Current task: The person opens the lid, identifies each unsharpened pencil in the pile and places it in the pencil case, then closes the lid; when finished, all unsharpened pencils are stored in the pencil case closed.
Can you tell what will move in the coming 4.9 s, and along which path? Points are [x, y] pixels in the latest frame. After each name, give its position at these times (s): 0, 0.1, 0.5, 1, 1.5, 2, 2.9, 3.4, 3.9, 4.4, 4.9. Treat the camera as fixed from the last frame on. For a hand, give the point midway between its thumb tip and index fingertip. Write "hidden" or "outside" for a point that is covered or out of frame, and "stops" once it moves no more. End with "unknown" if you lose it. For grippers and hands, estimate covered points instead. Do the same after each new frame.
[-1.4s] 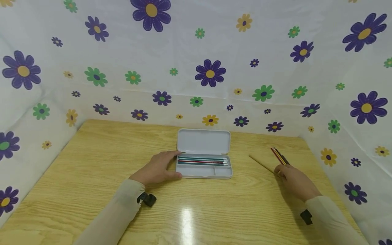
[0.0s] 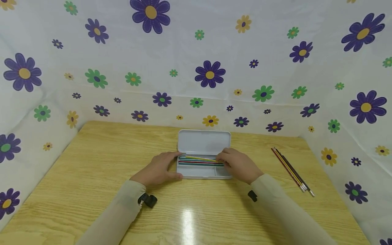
red and black striped pencil: [287, 169] [287, 169] [287, 169] [287, 169] [287, 169] [287, 169] [287, 169] [284, 167] [281, 167] stops
right hand: [220, 161] [219, 161] [215, 161] [213, 162] [214, 163] [246, 165] [289, 179] [288, 179] stops

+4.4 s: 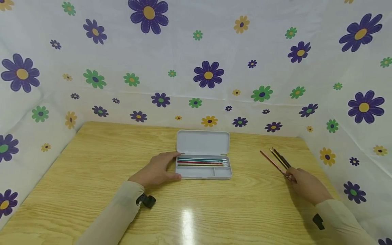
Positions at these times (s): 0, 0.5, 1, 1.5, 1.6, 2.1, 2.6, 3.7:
red and black striped pencil: [277, 167] [277, 167] [276, 168] [276, 168] [276, 167] [258, 157] [226, 156] [203, 160]
right hand: [286, 177] [286, 176] [285, 177] [286, 178] [285, 177] [269, 166] [239, 160] [218, 161]

